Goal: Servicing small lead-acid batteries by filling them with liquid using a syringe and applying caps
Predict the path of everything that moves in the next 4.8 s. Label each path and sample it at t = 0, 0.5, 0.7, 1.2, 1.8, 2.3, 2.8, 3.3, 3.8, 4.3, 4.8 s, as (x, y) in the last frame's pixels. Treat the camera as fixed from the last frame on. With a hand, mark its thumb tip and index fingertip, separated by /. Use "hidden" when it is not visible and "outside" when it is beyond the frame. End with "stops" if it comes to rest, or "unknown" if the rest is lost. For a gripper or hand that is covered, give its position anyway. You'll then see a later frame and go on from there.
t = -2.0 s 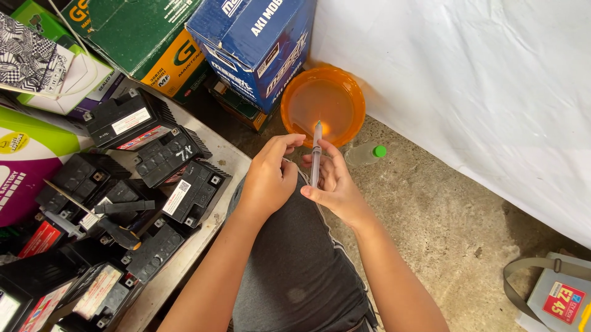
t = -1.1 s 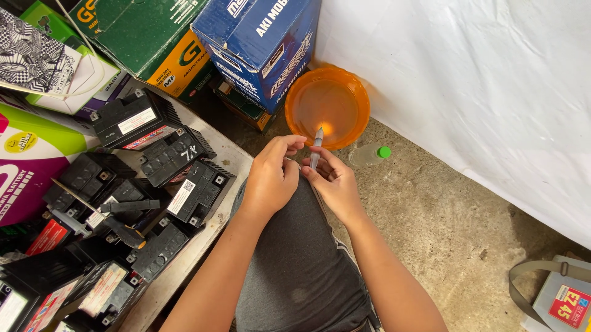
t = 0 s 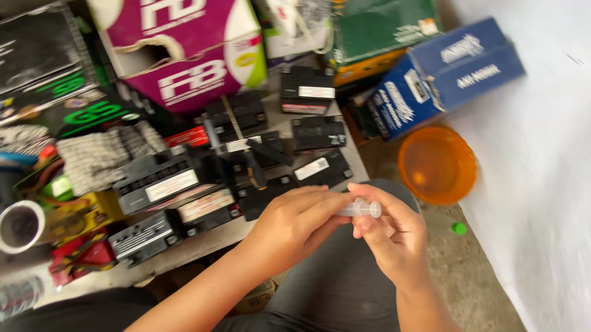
clear plastic syringe: (356, 209) (161, 147) (134, 113) (128, 97) (136, 108) (138, 122) (141, 129) (139, 123) (139, 120) (136, 119) (127, 111)
left hand: (344, 219)/(352, 199) (168, 180)/(166, 141) (151, 144)/(154, 105) (142, 128)/(145, 89) (150, 134)/(155, 106) (152, 145)/(154, 113) (155, 151)/(161, 129) (157, 146)/(163, 121) (158, 145)/(163, 124) (157, 145)/(161, 137) (147, 146)/(162, 136)
right hand: (361, 219)/(353, 189) (144, 141)/(142, 116) (103, 100)/(111, 87) (98, 79)/(112, 75) (112, 91)/(119, 85) (117, 112)/(124, 110) (123, 120)/(128, 121) (114, 105)/(120, 103) (108, 98)/(119, 94) (103, 92)/(113, 86) (87, 71)/(93, 65)

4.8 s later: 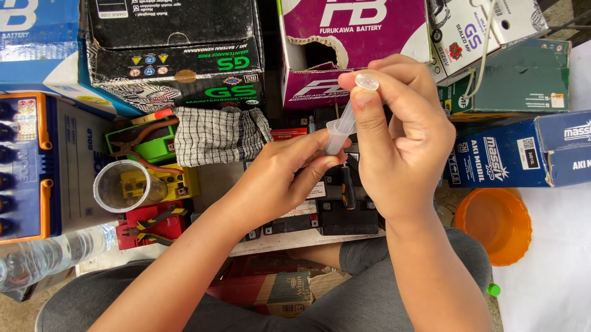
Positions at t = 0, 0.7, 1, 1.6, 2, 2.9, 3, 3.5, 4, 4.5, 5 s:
clear plastic syringe: (344, 126) (348, 128) (352, 134) (392, 253) (524, 308) (530, 275) (531, 273) (520, 266) (551, 267) (473, 252) (368, 143)
left hand: (334, 162)/(342, 152) (334, 167)/(345, 148) (336, 168)/(345, 157) (395, 232)/(415, 220) (498, 290)/(520, 278) (499, 266)/(527, 269) (500, 266)/(528, 270) (502, 265)/(531, 270) (516, 278)/(556, 268) (463, 265)/(480, 242) (347, 172)/(357, 136)
right hand: (363, 87)/(346, 76) (386, 56)/(367, 39) (388, 100)/(379, 50) outside/(451, 250) outside/(533, 288) (510, 284)/(527, 265) (510, 280)/(527, 265) (504, 267)/(509, 262) (540, 283)/(554, 267) (494, 260)/(471, 223) (392, 137)/(365, 104)

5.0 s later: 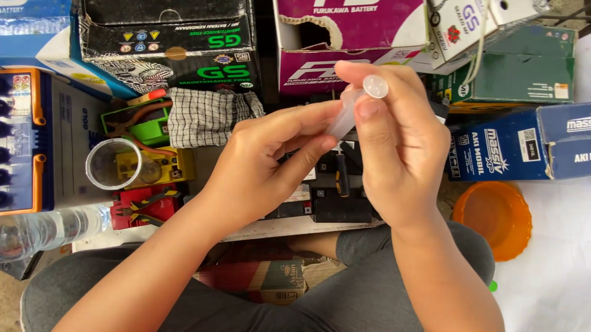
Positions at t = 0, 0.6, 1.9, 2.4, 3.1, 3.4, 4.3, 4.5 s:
clear plastic syringe: (349, 113) (340, 101) (318, 127) (320, 124) (317, 114) (323, 111) (331, 116) (310, 81)
left hand: (329, 145)/(340, 106) (327, 130)/(336, 93) (314, 145)/(325, 119) (316, 147)/(325, 131) (315, 144)/(314, 137) (317, 145)/(316, 135) (319, 150)/(332, 135) (313, 134)/(326, 105)
right hand: (369, 100)/(345, 71) (355, 84)/(336, 64) (325, 117)/(311, 113) (328, 115)/(313, 109) (329, 88)/(319, 82) (335, 76)/(325, 65) (362, 72)/(349, 46) (376, 146)/(408, 80)

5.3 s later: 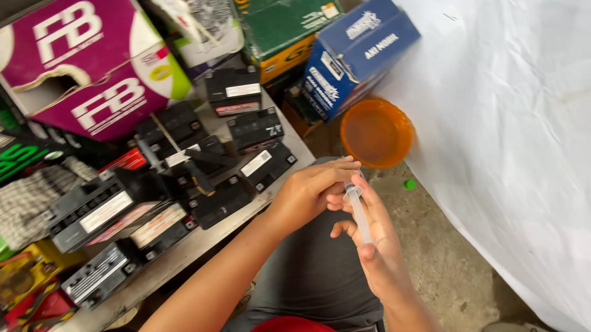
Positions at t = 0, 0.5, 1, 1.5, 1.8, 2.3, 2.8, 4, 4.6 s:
clear plastic syringe: (356, 205) (383, 166) (382, 159) (370, 156) (299, 180) (182, 233) (176, 228) (61, 155) (60, 163)
left hand: (345, 185)/(357, 174) (353, 176)/(370, 165) (356, 174)/(369, 164) (327, 225)/(332, 199) (235, 261)/(241, 241) (80, 316)/(82, 300) (34, 307)/(25, 287) (105, 238)/(41, 192) (101, 239)/(37, 194)
right hand: (369, 248)/(355, 179) (372, 181)/(380, 156) (373, 170)/(378, 157) (356, 177)/(368, 159) (315, 194)/(315, 170) (196, 225)/(189, 200) (195, 223)/(189, 196) (59, 132)/(54, 104) (62, 143)/(51, 120)

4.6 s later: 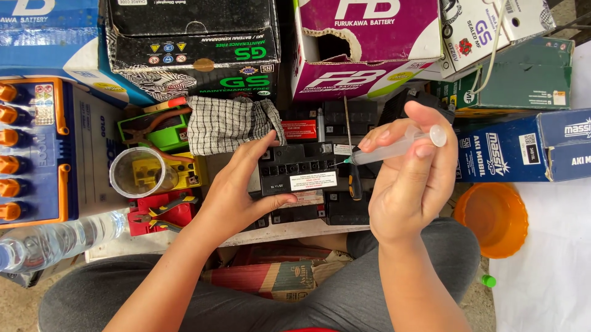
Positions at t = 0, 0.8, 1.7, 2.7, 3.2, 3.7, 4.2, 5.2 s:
clear plastic syringe: (390, 150) (372, 148) (386, 170) (400, 149) (366, 146) (350, 151) (341, 156) (347, 139)
small black battery with open cell holes and white label: (297, 170) (297, 168) (302, 180) (292, 174) (291, 173) (291, 174) (315, 187) (315, 187)
left hand: (293, 201)/(274, 133) (291, 203)/(278, 146) (299, 211)/(286, 155) (290, 207)/(276, 150) (290, 207)/(276, 150) (290, 207)/(275, 150) (305, 179)/(312, 143) (343, 163)/(337, 155)
right hand: (426, 144)/(411, 110) (399, 144)/(386, 113) (411, 175)/(414, 134) (441, 146)/(426, 122) (393, 140)/(377, 123) (373, 145)/(357, 130) (352, 152)/(344, 133) (361, 122)/(348, 114)

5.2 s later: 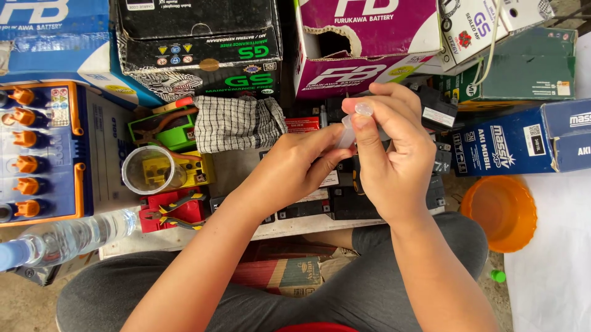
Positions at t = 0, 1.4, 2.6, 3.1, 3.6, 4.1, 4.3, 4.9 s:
clear plastic syringe: (349, 131) (359, 122) (388, 219) (553, 315) (536, 270) (535, 262) (540, 264) (371, 238)
left hand: (346, 155)/(340, 147) (346, 158)/(349, 146) (412, 207)/(429, 181) (527, 287)/(556, 281) (489, 255)/(523, 248) (487, 256)/(513, 253) (486, 260)/(510, 258) (361, 264)/(372, 246)
right hand: (361, 113)/(349, 106) (391, 72)/(370, 63) outside/(480, 196) outside/(561, 287) (514, 281)/(532, 259) (517, 270)/(525, 258) (516, 271)/(524, 261) (356, 280)/(356, 266)

